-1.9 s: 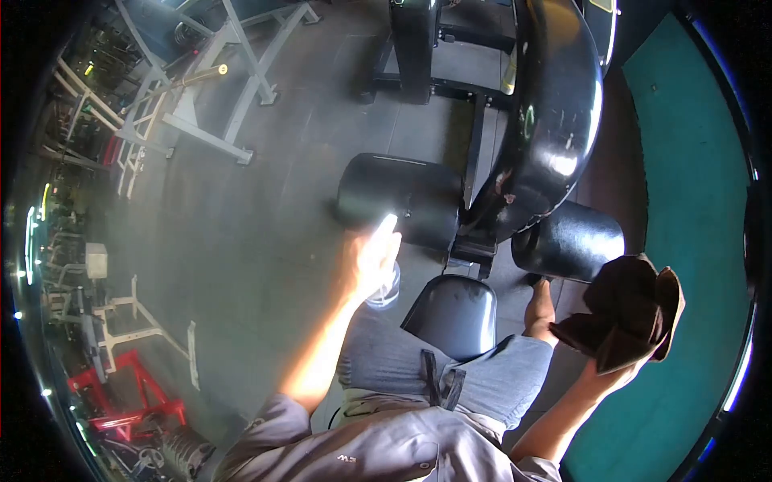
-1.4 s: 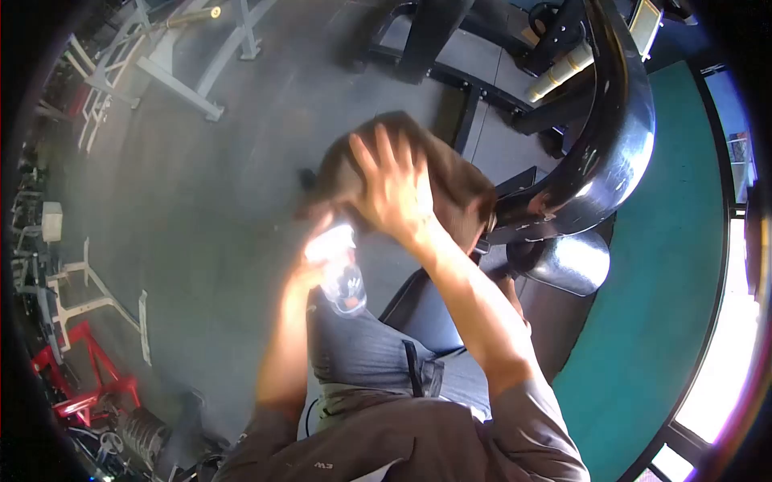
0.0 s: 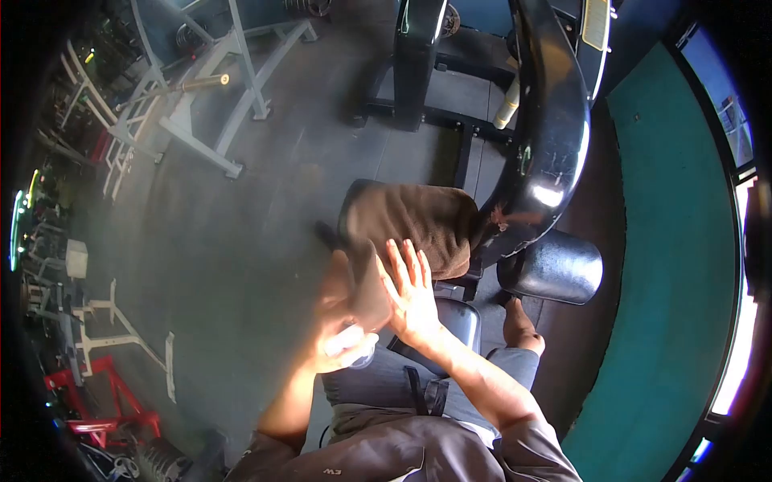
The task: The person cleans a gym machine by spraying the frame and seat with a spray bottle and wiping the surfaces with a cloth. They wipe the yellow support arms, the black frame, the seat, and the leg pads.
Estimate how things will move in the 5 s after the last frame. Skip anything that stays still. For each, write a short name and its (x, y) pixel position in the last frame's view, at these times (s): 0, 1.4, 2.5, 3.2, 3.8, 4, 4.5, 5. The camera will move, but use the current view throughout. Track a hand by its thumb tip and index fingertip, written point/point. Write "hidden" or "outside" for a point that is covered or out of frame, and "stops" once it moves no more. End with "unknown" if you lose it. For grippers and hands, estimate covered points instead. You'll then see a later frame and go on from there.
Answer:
clear spray bottle with white nozzle: (355, 345) (354, 276) (319, 317) (342, 279) (368, 283) (334, 290) (340, 300) (339, 297)
brown cleaning cloth: (404, 235) (419, 232) (389, 218) (403, 212) (562, 271) (456, 231) (385, 219) (376, 207)
left hand: (359, 339)/(365, 315) (362, 261)/(365, 229) (327, 308)/(327, 295) (354, 271)/(351, 267) (379, 273)/(376, 253) (344, 278)/(325, 249) (350, 299)/(339, 255) (347, 292)/(339, 254)
right hand: (378, 302)/(374, 253) (427, 299)/(440, 283) (361, 243)/(364, 188) (400, 179)/(411, 195) (561, 299)/(560, 257) (406, 258)/(450, 206) (370, 250)/(367, 202) (324, 223)/(334, 194)

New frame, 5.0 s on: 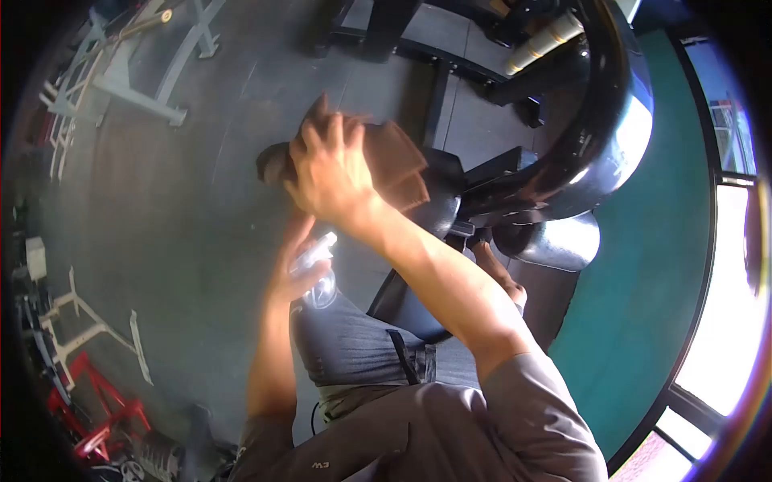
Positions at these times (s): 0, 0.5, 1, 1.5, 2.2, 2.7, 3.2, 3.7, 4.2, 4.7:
clear spray bottle with white nozzle: (316, 270) (311, 273) (317, 276) (312, 267) (320, 273) (323, 274) (324, 271) (340, 282) (336, 276) (340, 276)
brown cleaning cloth: (362, 159) (411, 181) (363, 160) (417, 200) (413, 158) (382, 191) (428, 158) (449, 284) (308, 145) (315, 177)
left hand: (326, 264)/(310, 216) (316, 268)/(299, 207) (320, 265)/(305, 209) (321, 261)/(304, 201) (326, 263)/(306, 207) (328, 264)/(309, 213) (329, 258)/(308, 212) (342, 269)/(342, 241) (360, 275)/(340, 259) (355, 280)/(339, 262)
right hand: (293, 184)/(305, 143) (374, 214)/(388, 163) (305, 192)/(306, 147) (394, 251)/(401, 204) (381, 162)/(399, 137) (354, 214)/(359, 158) (406, 162)/(423, 141) (479, 289)/(470, 279) (326, 219)/(336, 169) (302, 212)/(315, 191)

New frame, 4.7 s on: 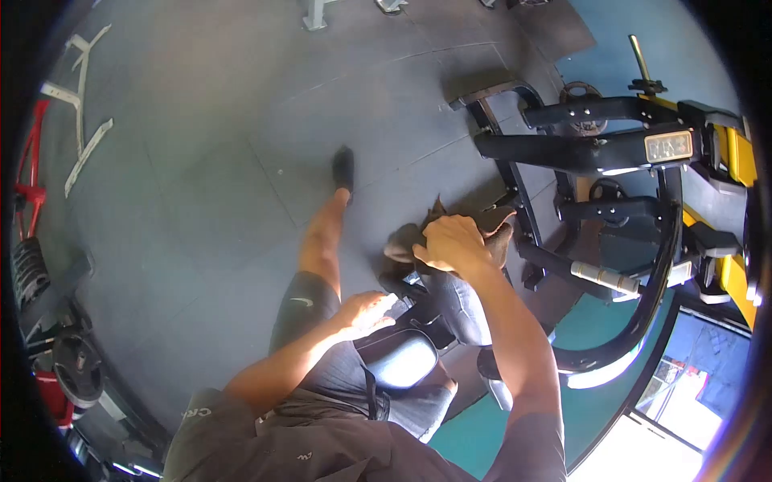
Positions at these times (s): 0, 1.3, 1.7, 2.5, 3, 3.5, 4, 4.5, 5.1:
clear spray bottle with white nozzle: (384, 310) (455, 420) (454, 429) (428, 401) (419, 415) (431, 419) (440, 414) (455, 424) (468, 430)
brown cleaning cloth: (449, 239) (465, 402) (497, 365) (474, 362) (433, 360) (423, 377) (420, 346) (421, 347) (420, 336)
left hand: (392, 322)/(394, 300) (456, 420)/(472, 410) (461, 431)/(463, 412) (420, 410)/(437, 402) (424, 418)/(425, 412) (436, 422)/(433, 415) (441, 416)/(442, 408) (461, 425)/(451, 412) (475, 437)/(459, 419)
right hand: (418, 252)/(434, 244) (461, 416)/(486, 396) (480, 370)/(502, 367) (479, 374)/(485, 362) (413, 351)/(441, 338) (413, 370)/(437, 354) (456, 330)/(448, 321) (454, 320)/(452, 321) (453, 314)/(454, 305)

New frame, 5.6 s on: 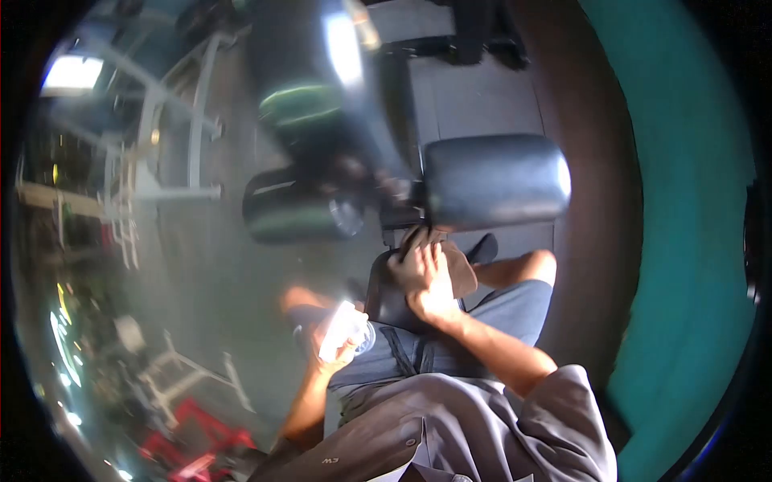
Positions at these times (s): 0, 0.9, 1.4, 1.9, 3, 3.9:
clear spray bottle with white nozzle: (347, 331) (293, 343) (352, 341) (381, 368) (343, 417) (335, 426)
brown cleaning cloth: (434, 265) (395, 245) (405, 262) (413, 262) (440, 327) (452, 312)
left hand: (361, 331)/(358, 318) (298, 347)/(300, 329) (358, 343)/(360, 323) (387, 368)/(388, 358) (351, 414)/(350, 409) (340, 425)/(340, 420)
right hand: (406, 285)/(404, 257) (376, 240)/(386, 227) (393, 272)/(387, 252) (390, 270)/(389, 251) (429, 341)/(446, 318) (419, 317)/(435, 299)

